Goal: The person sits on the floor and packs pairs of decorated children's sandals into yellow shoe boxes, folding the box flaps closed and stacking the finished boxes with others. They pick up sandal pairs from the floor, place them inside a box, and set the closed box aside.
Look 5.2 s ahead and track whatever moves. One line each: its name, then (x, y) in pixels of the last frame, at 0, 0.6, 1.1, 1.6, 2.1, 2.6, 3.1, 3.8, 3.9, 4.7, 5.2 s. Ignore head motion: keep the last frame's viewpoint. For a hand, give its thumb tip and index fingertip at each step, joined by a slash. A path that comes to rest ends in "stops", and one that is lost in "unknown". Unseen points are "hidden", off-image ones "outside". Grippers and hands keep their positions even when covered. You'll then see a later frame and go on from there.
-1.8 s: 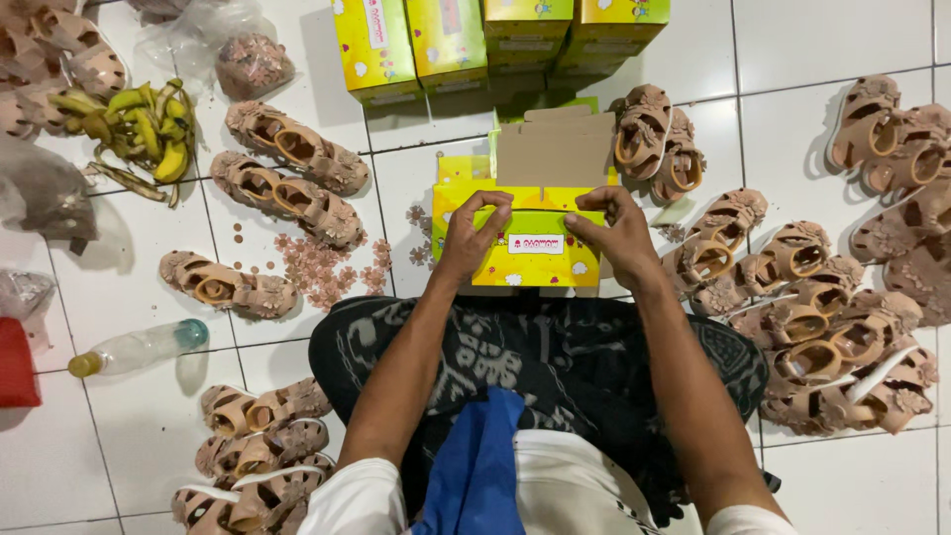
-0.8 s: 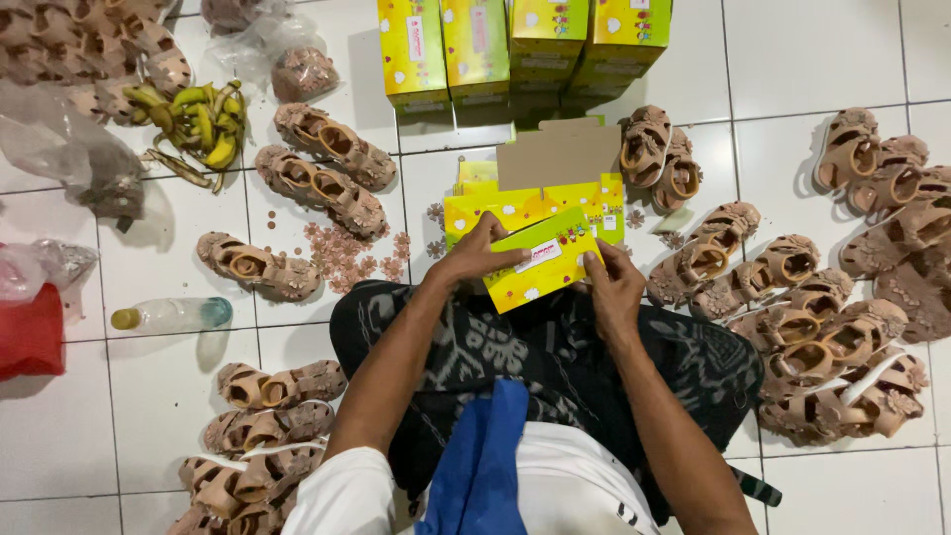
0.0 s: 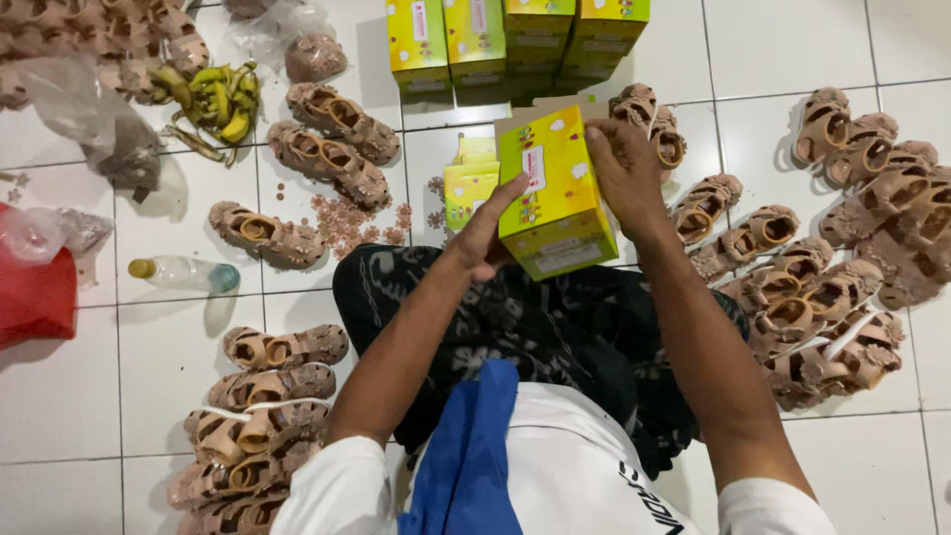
yellow-green shoe box: (553, 190) (507, 272) (474, 60) outside outside outside (476, 18) stops
yellow-green shoe box: (478, 190) (478, 190) (478, 190) (478, 190) (478, 190) (478, 190) (540, 164) (545, 192) (545, 197) (671, 233) (628, 180)
left hand: (518, 181)/(550, 190) (483, 247)/(506, 223) (463, 106)/(456, 96) (483, 44)/(464, 13) (506, 59)/(489, 18) (465, 31)/(434, 16) (457, 231)/(434, 220) (480, 205)/(459, 191) (480, 204)/(469, 191) (608, 227)/(550, 159) (596, 208)/(559, 156)
right hand: (588, 131)/(583, 127) (561, 231)/(544, 204) (531, 144)/(537, 126) (596, 92)/(602, 81) (582, 51)/(594, 31) (626, 37)/(651, 9) (599, 239)/(616, 223) (585, 229)/(615, 209) (604, 219)/(630, 207) (581, 239)/(580, 232) (562, 242)/(566, 233)

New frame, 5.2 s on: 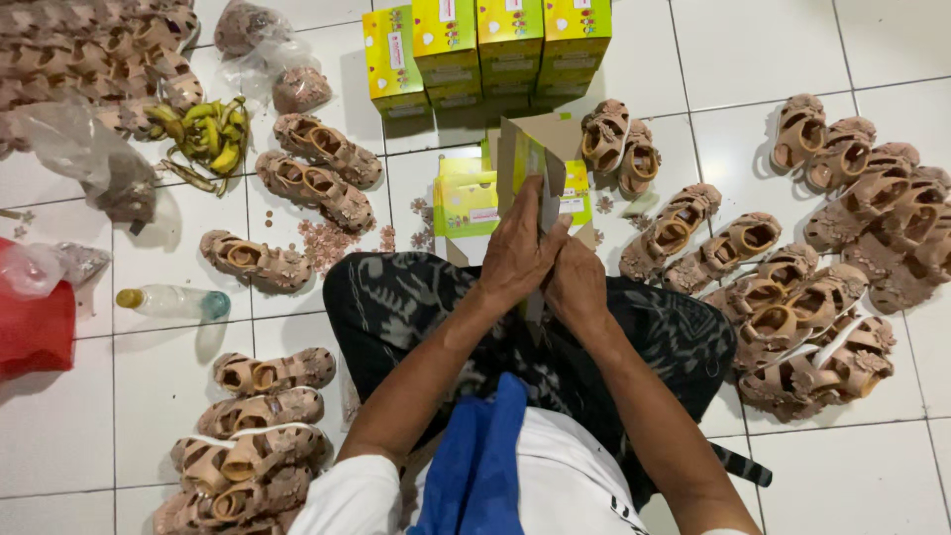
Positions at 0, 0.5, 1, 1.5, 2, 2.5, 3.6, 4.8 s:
yellow-green shoe box: (532, 193) (502, 225) (522, 241) (540, 201) (521, 213) (520, 217) (529, 226) (530, 226)
left hand: (568, 223)/(532, 173) (553, 247)/(519, 173) (523, 230)/(510, 166) (495, 220)/(487, 185) (484, 229)/(475, 198) (512, 232)/(487, 178) (518, 227)/(489, 186) (527, 267)/(503, 181)
right hand: (542, 257)/(545, 248) (548, 255)/(540, 254) (561, 244)/(563, 250) (575, 183)/(556, 161) (547, 229)/(506, 203) (535, 229)/(512, 203) (553, 240)/(588, 189) (564, 224)/(567, 221)

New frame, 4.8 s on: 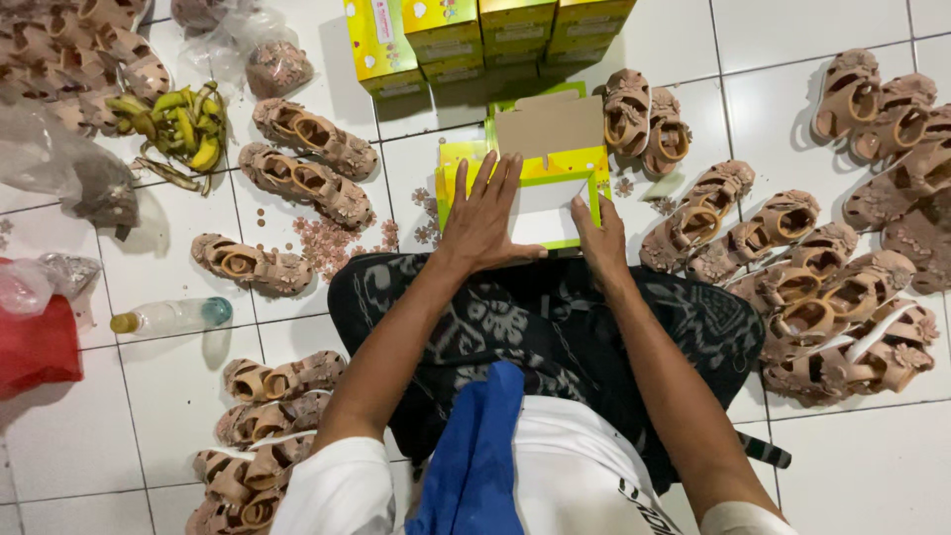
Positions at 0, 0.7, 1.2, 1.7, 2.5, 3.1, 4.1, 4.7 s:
yellow-green shoe box: (542, 211) (535, 241) (534, 260) (506, 195) (507, 186) stops
pink flowered child's sandal: (846, 95) (846, 95) (846, 95) (846, 95) (846, 95) (846, 95) (781, 98) (597, 192)
pink flowered child's sandal: (892, 119) (892, 119) (892, 119) (892, 119) (892, 119) (896, 127) (830, 104) (661, 161)
left hand: (539, 253)/(511, 161) (500, 257)/(501, 210) (493, 267)/(500, 242) (452, 229)/(437, 195) (425, 238)/(396, 201) (400, 237)/(379, 214) (390, 233)/(375, 214) (534, 194)/(571, 173)
right hand: (578, 202)/(580, 197) (573, 233)/(524, 222) (523, 263)/(495, 259) (491, 258)/(488, 236) (823, 176)/(857, 164) (890, 146)/(875, 156) (787, 119)/(805, 129) (646, 225)/(666, 210)

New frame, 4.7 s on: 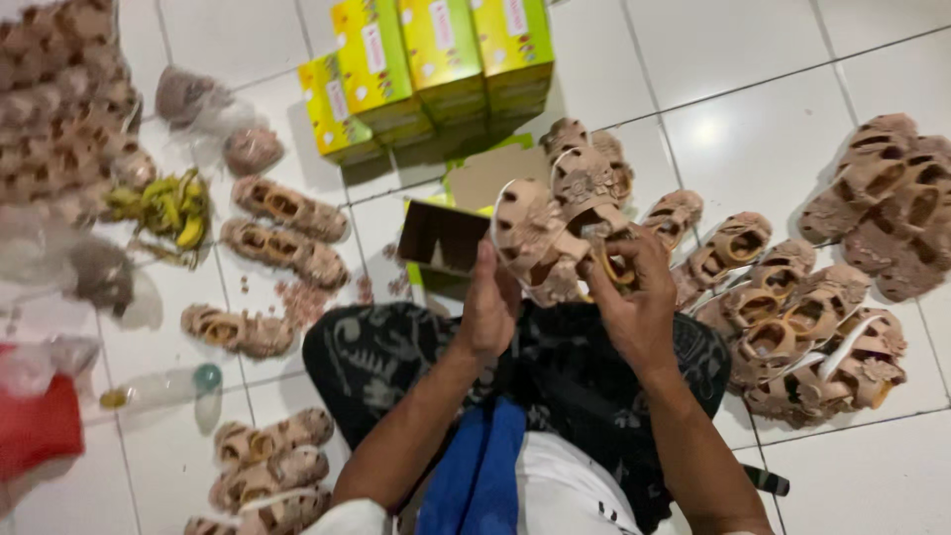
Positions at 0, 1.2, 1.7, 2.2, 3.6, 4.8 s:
yellow-green shoe box: (444, 239) (444, 239) (444, 239) (444, 239) (444, 239) (483, 222)
pink flowered child's sandal: (535, 241) (440, 332) (445, 337) (443, 340) (464, 335) (443, 240)
pink flowered child's sandal: (593, 205) (480, 337) (485, 339) (496, 303) (426, 304) (426, 304)
left hand: (482, 245)/(519, 221) (406, 297)/(453, 276) (411, 298)/(461, 278) (441, 300)/(444, 268) (522, 360)/(499, 261) (474, 249)/(439, 225)
right hand: (592, 264)/(610, 248) (563, 315)/(563, 296) (562, 320)/(563, 298) (551, 290)/(558, 263) (515, 338)/(515, 315) (489, 260)/(488, 239)

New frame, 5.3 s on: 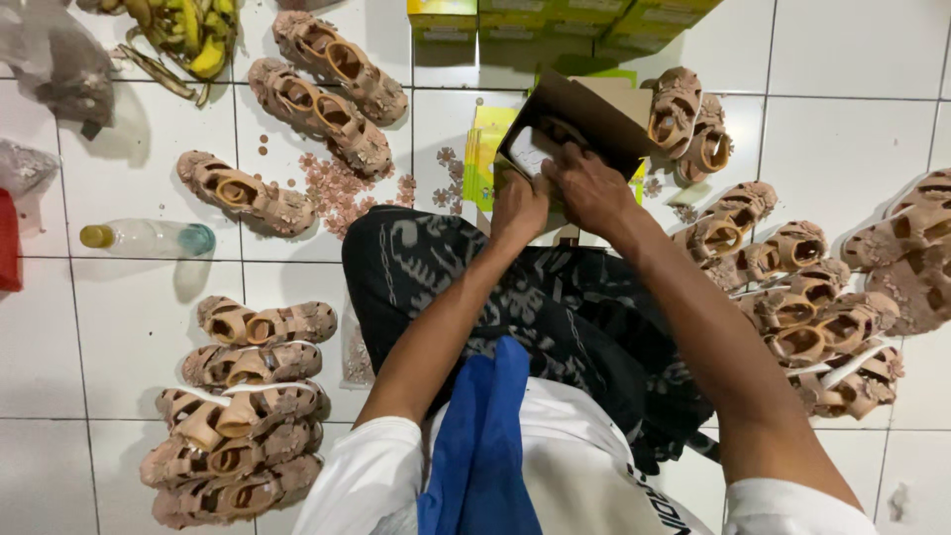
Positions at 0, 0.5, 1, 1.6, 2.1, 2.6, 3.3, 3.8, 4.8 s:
yellow-green shoe box: (571, 149) (540, 202) (542, 231) (528, 253) (552, 219) (549, 220) (548, 222) (550, 219) (556, 210)
pink flowered child's sandal: (538, 155) (571, 195) (571, 195) (571, 195) (571, 195) (571, 195) (571, 195) (571, 195) hidden
left hand: (544, 174)/(514, 176) (537, 168)/(547, 162) (525, 206)/(536, 188) (517, 219)/(538, 203) (527, 185)/(543, 158) (519, 210)/(526, 161) (514, 206)/(526, 170) (513, 194)/(520, 184) (540, 189)/(543, 166)
right hand: (565, 194)/(552, 171) (627, 193)/(633, 165) (569, 211)/(583, 195) (580, 246)/(570, 221) (591, 199)/(592, 182) (588, 194)/(589, 182) (585, 194)/(582, 189) (586, 257)/(587, 230) (585, 188)/(586, 174)

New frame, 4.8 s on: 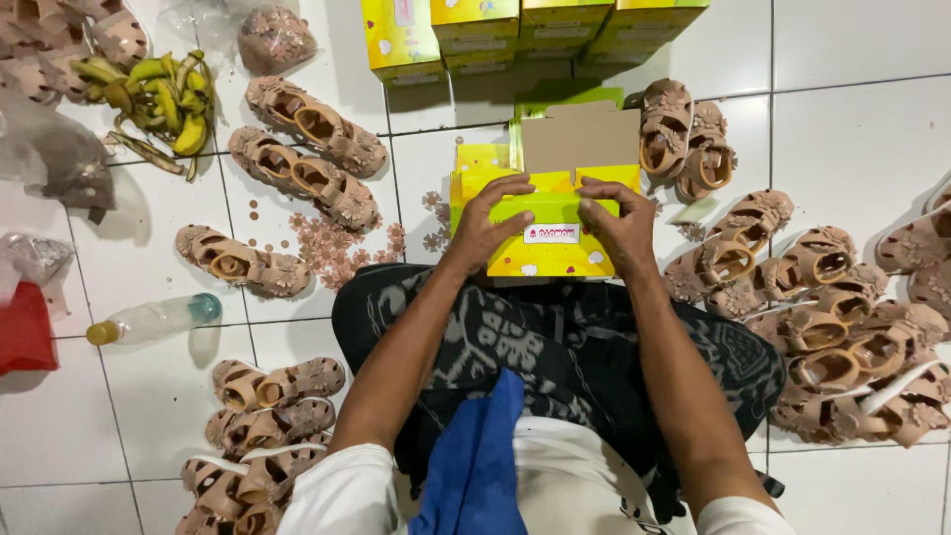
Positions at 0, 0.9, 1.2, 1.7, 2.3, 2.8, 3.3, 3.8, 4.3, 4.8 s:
yellow-green shoe box: (550, 238) (547, 232) (549, 228) (581, 241) (560, 314) (466, 168) outside outside stops
yellow-green shoe box: (553, 174) (553, 174) (553, 174) (553, 174) (553, 174) (553, 174) (553, 174) (554, 205) (551, 211) (607, 211)
left hand: (531, 218)/(532, 192) (526, 200)/(518, 194) (527, 191)/(516, 193) (549, 226)/(542, 221) (515, 273)/(540, 233) (476, 194)/(456, 158) outside (509, 211)/(497, 150) (489, 199)/(476, 169) (541, 202)/(510, 174)
right hand: (580, 209)/(580, 193) (576, 199)/(582, 192) (611, 255)/(595, 261) (615, 246)/(597, 238) (621, 275)/(611, 212) (519, 216)/(551, 178) (590, 257)/(600, 233) (601, 271)/(627, 247) (607, 240)/(635, 219) (608, 229)/(609, 249)

